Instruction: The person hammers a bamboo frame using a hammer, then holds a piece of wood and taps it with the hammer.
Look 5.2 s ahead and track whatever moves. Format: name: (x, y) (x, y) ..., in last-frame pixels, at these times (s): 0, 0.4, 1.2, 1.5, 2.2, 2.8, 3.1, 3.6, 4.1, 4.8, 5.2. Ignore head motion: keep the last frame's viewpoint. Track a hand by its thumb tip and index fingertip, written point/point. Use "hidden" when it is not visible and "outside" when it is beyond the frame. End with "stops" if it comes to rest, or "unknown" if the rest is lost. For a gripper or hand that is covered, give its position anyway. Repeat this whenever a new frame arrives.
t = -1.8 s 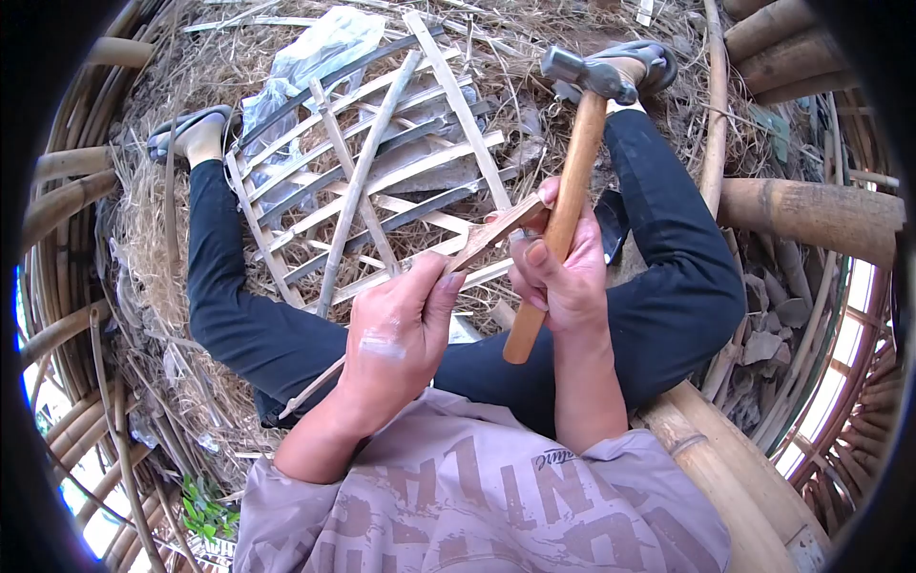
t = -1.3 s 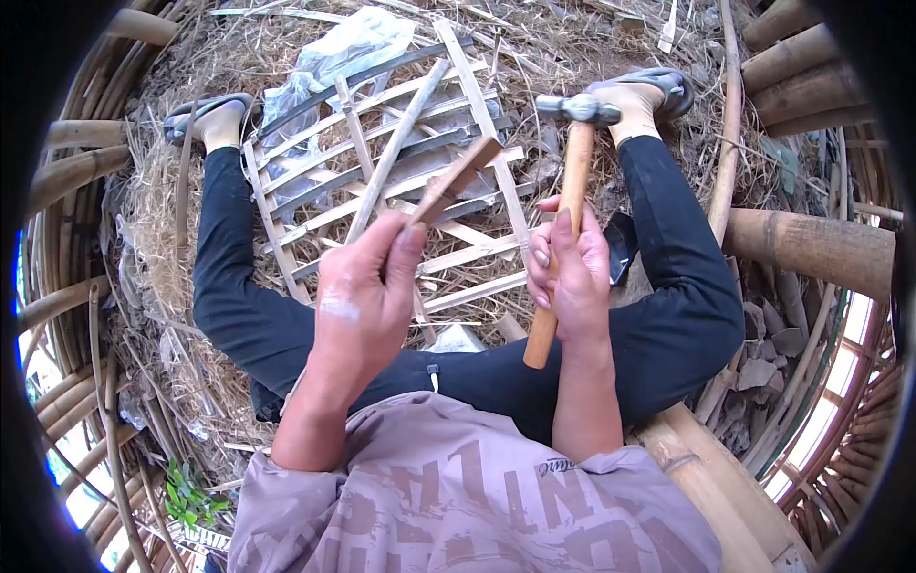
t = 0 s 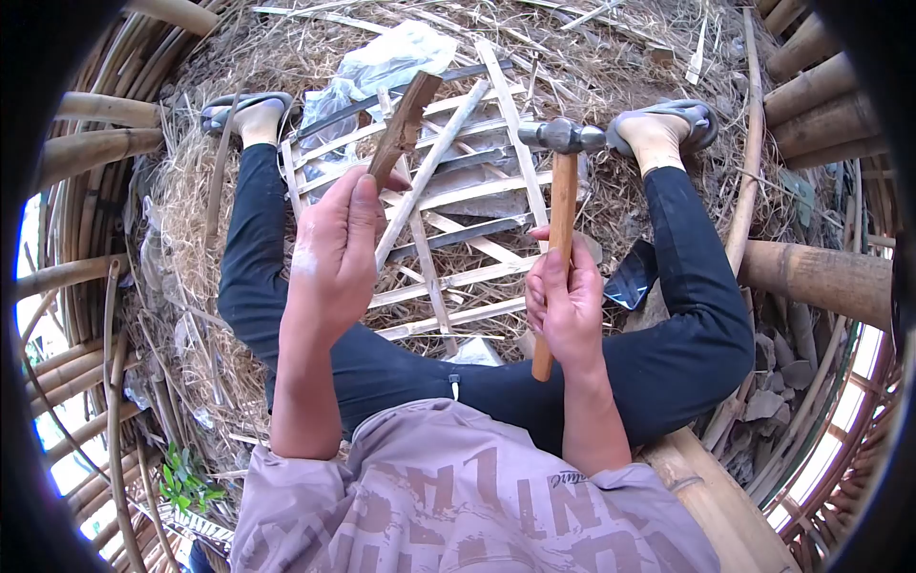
ball-peen hammer with wooden handle: (563, 215) (557, 215) (581, 273) (507, 226) (608, 312) (656, 263) (562, 164) (497, 141) (540, 164) (502, 239) (493, 242)
long brown bamboo strip: (361, 201) (375, 211) (378, 226) (379, 229) (374, 238) (327, 257) (337, 289) (388, 315) (408, 315) (384, 288) (388, 278)
left hand: (373, 180)/(395, 190) (402, 187)/(410, 202) (401, 184)/(409, 222) (401, 194)/(402, 225) (393, 206)/(400, 231) (335, 207)/(349, 240) (308, 260)/(335, 316) (372, 282)/(389, 340) (398, 289)/(406, 344) (375, 265)/(393, 317) (400, 247)/(426, 249)
right hand: (553, 248)/(530, 237) (545, 248)/(527, 238) (527, 298)/(543, 271) (511, 279)/(521, 261) (525, 317)/(542, 296) (574, 316)/(581, 296) (495, 194)/(495, 177) (448, 193)/(442, 206) (488, 214)/(482, 222) (504, 268)/(492, 250) (502, 281)/(467, 277)

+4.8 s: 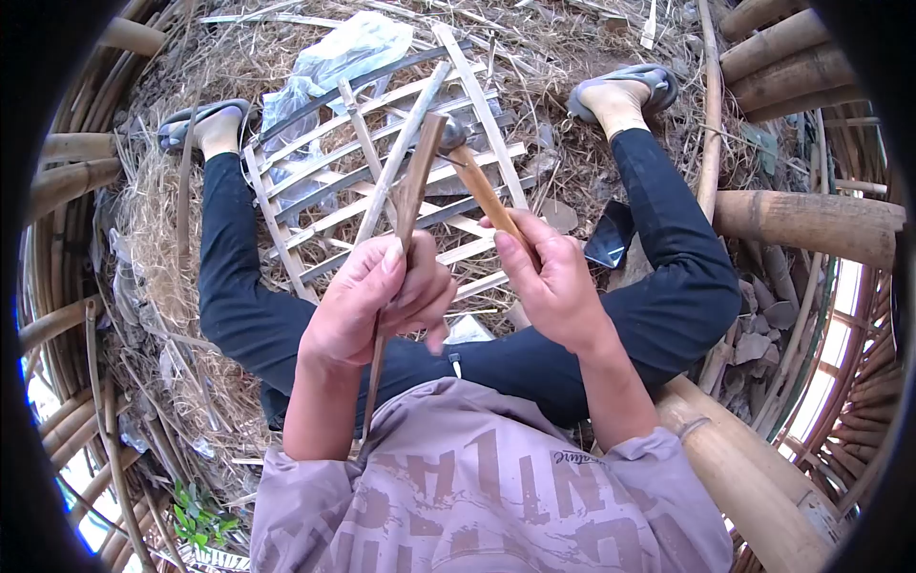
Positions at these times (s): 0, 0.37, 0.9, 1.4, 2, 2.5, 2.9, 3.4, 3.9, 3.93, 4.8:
ball-peen hammer with wooden handle: (494, 208) (490, 210) (500, 226) (504, 242) (533, 259) (649, 263) (549, 250) (549, 243) (556, 243) (558, 240) (507, 258)
long brown bamboo strip: (395, 265) (393, 257) (366, 267) (374, 279) (391, 283) (324, 245) (386, 293) (407, 307) (383, 296) (383, 292) (371, 263)
left hand: (388, 241)/(405, 295) (404, 223)/(426, 223) (376, 238)/(401, 221) (393, 249)/(418, 232) (423, 265)/(426, 243) (328, 227)/(349, 238) (410, 260)/(436, 237) (440, 289)/(448, 247) (423, 277)/(398, 217) (419, 275)/(394, 216) (416, 223)/(409, 190)
right hand: (500, 235)/(484, 221) (506, 246)/(467, 247) (512, 271)/(478, 256) (504, 279)/(486, 257) (528, 295)/(522, 280) (622, 319)/(601, 289) (530, 292)/(539, 260) (531, 286)/(540, 255) (541, 269)/(554, 243) (540, 267)/(549, 243) (517, 275)/(481, 263)

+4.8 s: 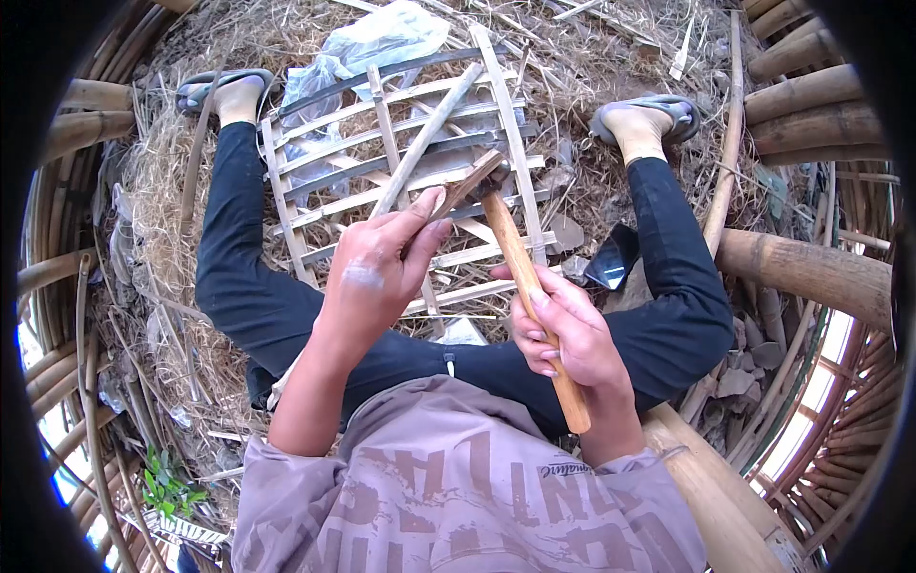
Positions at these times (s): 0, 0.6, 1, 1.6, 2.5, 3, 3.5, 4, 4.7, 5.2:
ball-peen hammer with wooden handle: (522, 272) (503, 276) (493, 279) (493, 273) (493, 275) (487, 267) (533, 248) (562, 245) (573, 267) (531, 231)
long brown bamboo strip: (386, 258) (383, 259) (371, 244) (362, 247) (381, 251) (362, 244) (331, 252) (365, 240) (414, 281) (390, 274)
left hand: (438, 224)/(434, 190) (435, 212)/(424, 209) (417, 201)/(400, 208) (403, 207)/(390, 221) (425, 214)/(406, 225) (402, 206)/(393, 217) (382, 208)/(362, 194) (396, 190)/(409, 199) (458, 239)/(453, 253) (422, 218)/(421, 236)
right hand: (531, 290)/(495, 273) (501, 296)/(476, 278) (490, 314)/(469, 287) (486, 288)/(472, 263) (486, 294)/(474, 268) (490, 294)/(485, 258) (521, 266)/(511, 240) (540, 280)/(540, 243) (550, 272)/(566, 234) (521, 257)/(529, 207)

